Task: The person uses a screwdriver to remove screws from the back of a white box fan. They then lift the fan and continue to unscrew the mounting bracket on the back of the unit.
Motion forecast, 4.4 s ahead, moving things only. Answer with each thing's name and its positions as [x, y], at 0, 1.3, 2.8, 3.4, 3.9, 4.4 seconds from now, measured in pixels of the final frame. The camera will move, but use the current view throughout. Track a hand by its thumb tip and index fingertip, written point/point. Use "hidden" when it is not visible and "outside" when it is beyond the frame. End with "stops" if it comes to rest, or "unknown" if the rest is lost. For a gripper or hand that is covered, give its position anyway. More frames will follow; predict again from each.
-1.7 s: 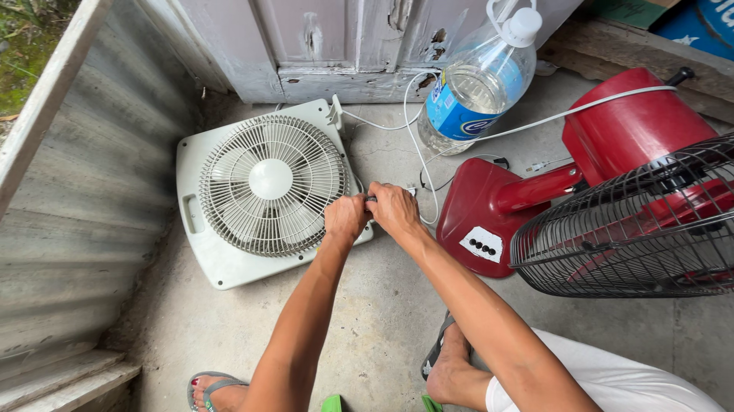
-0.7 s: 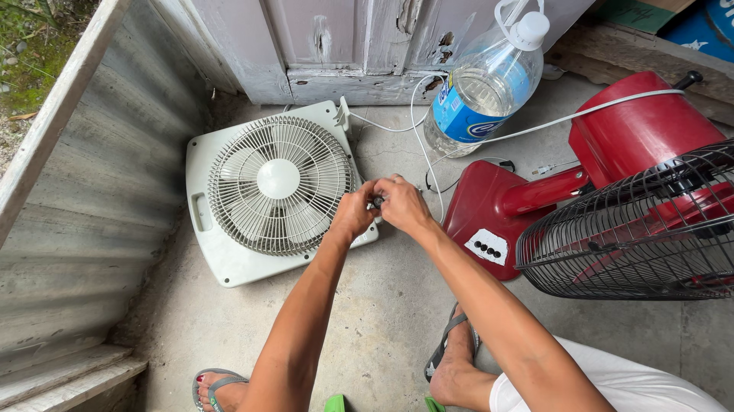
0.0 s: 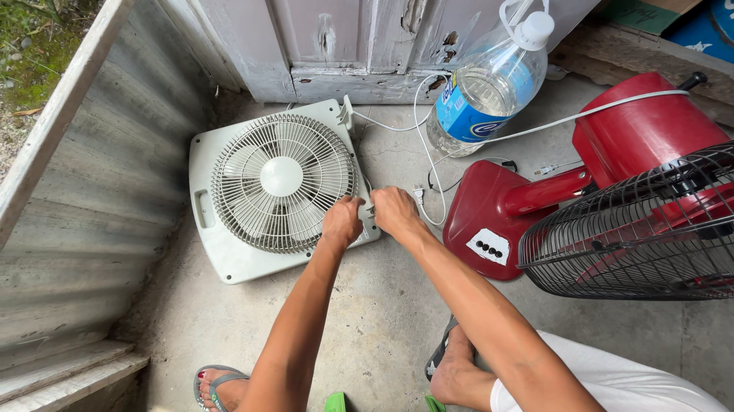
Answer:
black-handled screwdriver: [372, 209] [373, 209] [375, 202] [376, 204] [376, 193] [376, 200]
left hand: [355, 221]/[362, 202] [352, 229]/[361, 208] [389, 199]/[371, 205] [381, 212]/[375, 167] [376, 197]/[368, 191] [385, 218]/[364, 207]
right hand: [382, 210]/[376, 202] [371, 204]/[392, 205] [382, 204]/[378, 197] [386, 208]/[370, 198] [376, 197]/[381, 191] [374, 206]/[378, 201]

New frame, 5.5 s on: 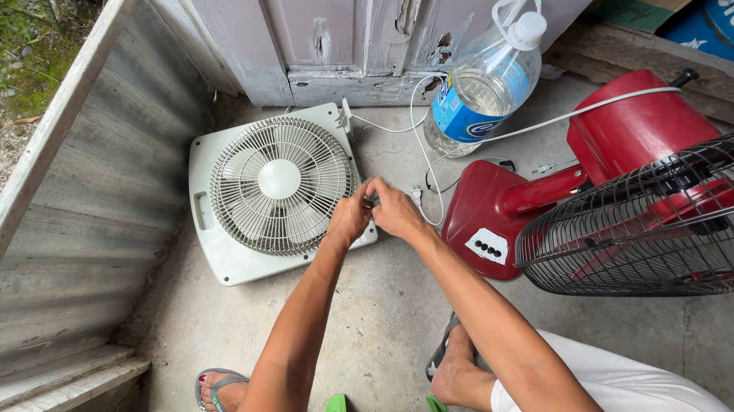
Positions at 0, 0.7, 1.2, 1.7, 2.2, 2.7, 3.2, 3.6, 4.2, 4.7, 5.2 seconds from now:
left hand: [369, 210]/[370, 177] [372, 213]/[364, 213] [377, 215]/[373, 188] [372, 211]/[372, 192] [370, 206]/[358, 173] [349, 217]/[353, 202] [379, 214]/[382, 185] [389, 208]/[366, 212] [389, 200]/[369, 210] [374, 220]/[365, 185] [376, 214]/[369, 171]
right hand: [377, 207]/[372, 193] [369, 205]/[380, 195] [382, 214]/[373, 207] [373, 205]/[378, 197] [369, 207]/[379, 201] [383, 205]/[371, 204] [389, 204]/[386, 193] [390, 208]/[385, 191] [385, 205]/[380, 197] [383, 208]/[373, 208] [384, 203]/[372, 202]

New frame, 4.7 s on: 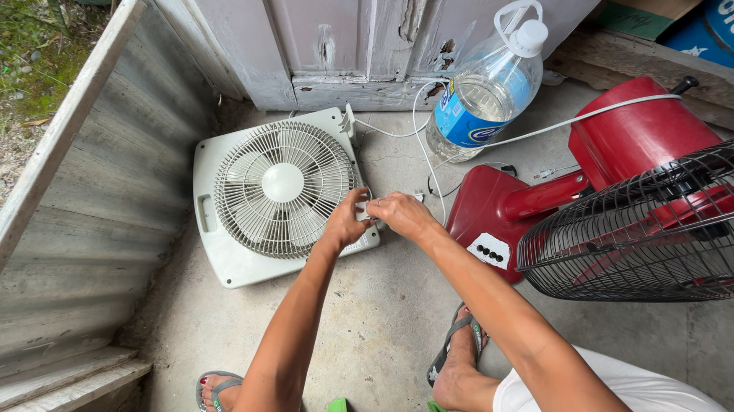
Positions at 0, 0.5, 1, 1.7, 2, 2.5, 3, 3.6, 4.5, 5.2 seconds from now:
black-handled screwdriver: [370, 214] [378, 208] [378, 207] [379, 206] [372, 206] [372, 210] [372, 211] [375, 206] [377, 193] [404, 187]
left hand: [374, 225]/[365, 189] [376, 219]/[369, 175] [386, 215]/[363, 210] [372, 188]/[359, 214] [360, 187]/[352, 216] [370, 224]/[370, 210] [359, 214]/[364, 207] [349, 241]/[346, 227] [308, 218]/[281, 206] [385, 209]/[367, 209]
right hand: [382, 212]/[373, 212] [384, 208]/[372, 207] [390, 208]/[386, 194] [371, 213]/[375, 204] [371, 212]/[372, 203] [381, 206]/[372, 206] [372, 210]/[383, 204] [390, 201]/[379, 197] [383, 186]/[389, 181] [415, 172]/[428, 175]

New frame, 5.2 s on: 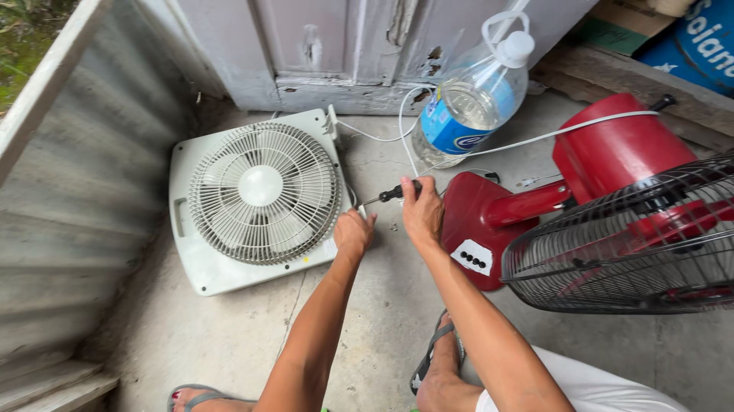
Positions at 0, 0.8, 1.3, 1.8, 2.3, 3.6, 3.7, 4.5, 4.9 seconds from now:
white box fan: [263, 200] [255, 189] [271, 185] [276, 185] [267, 187] [239, 221] [227, 225] [227, 241] [220, 239]
black-handled screwdriver: [393, 193] [370, 189] [359, 167] [358, 143] [340, 139] [164, 200] [150, 220] [118, 288] [112, 275]
left hand: [374, 215]/[355, 214] [352, 196]/[342, 200] [330, 170]/[327, 183] [304, 158]/[313, 166] [272, 163]/[300, 144] [136, 243]/[168, 206] [137, 251]/[165, 214] [157, 306]/[182, 277] [144, 298]/[176, 262]
right hand: [404, 179]/[417, 182] [391, 188]/[390, 189] [368, 181]/[372, 174] [362, 157]/[376, 149] [350, 152]/[362, 146] [166, 211]/[188, 184] [157, 228]/[171, 202] [116, 293]/[135, 267] [113, 282]/[125, 255]

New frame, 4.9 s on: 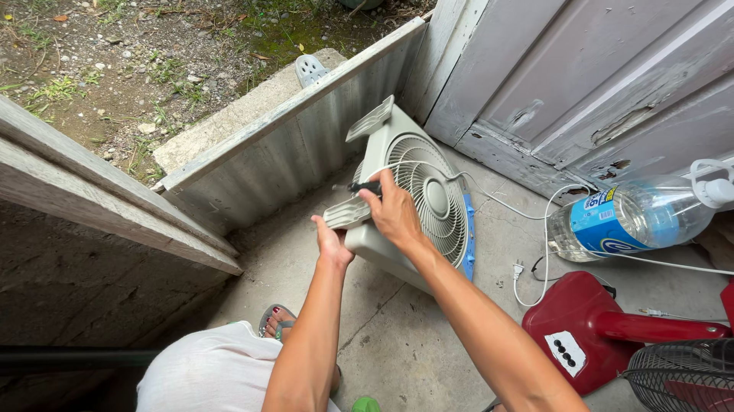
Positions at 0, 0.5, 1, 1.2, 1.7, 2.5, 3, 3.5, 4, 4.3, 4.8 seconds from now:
white box fan: [409, 206] [435, 198] [489, 191] [493, 186] [473, 191] [461, 175] [459, 183] [456, 181] [452, 184] stops
black-handled screwdriver: [362, 187] [435, 149] [521, 122] [529, 118] [534, 118] [543, 135] [540, 136] [534, 128] [527, 129] [527, 129] [532, 126]
left hand: [313, 216]/[344, 205] [369, 184]/[399, 179] [465, 190]/[471, 170] [487, 195]/[482, 169] [502, 196]/[484, 172] [510, 214]/[491, 183] [533, 218]/[507, 178] [512, 201]/[491, 178] [473, 182]/[488, 183] [492, 180]/[492, 181] [483, 179]/[487, 176]
right hand: [362, 191]/[376, 179] [443, 153]/[457, 147] [547, 120]/[545, 123] [559, 114]/[556, 117] [554, 110]/[559, 111] [570, 137]/[572, 142] [562, 136]/[566, 137] [551, 130]/[560, 130] [541, 133]/[553, 130] stops

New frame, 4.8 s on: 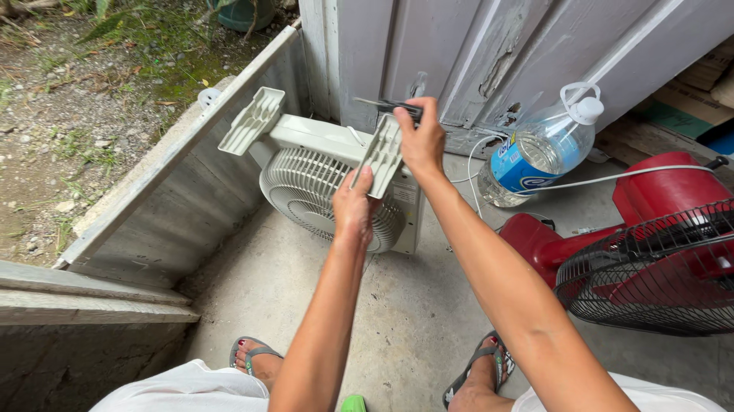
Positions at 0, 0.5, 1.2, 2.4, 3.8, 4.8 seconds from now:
white box fan: [337, 181] [329, 183] [335, 182] [335, 157] [311, 179] [307, 165]
black-handled screwdriver: [392, 106] [396, 105] [399, 101] [422, 90] [381, 103] [402, 179]
left hand: [366, 168]/[372, 163] [391, 182]/[385, 177] [280, 174]/[225, 164] [278, 156]/[235, 131] [373, 170]/[390, 172] [358, 139]/[371, 143]
right hand: [399, 109]/[412, 105] [404, 109]/[417, 103] [406, 110]/[418, 96] [431, 102]/[442, 89] [392, 113]/[399, 98] [403, 186]/[401, 179]

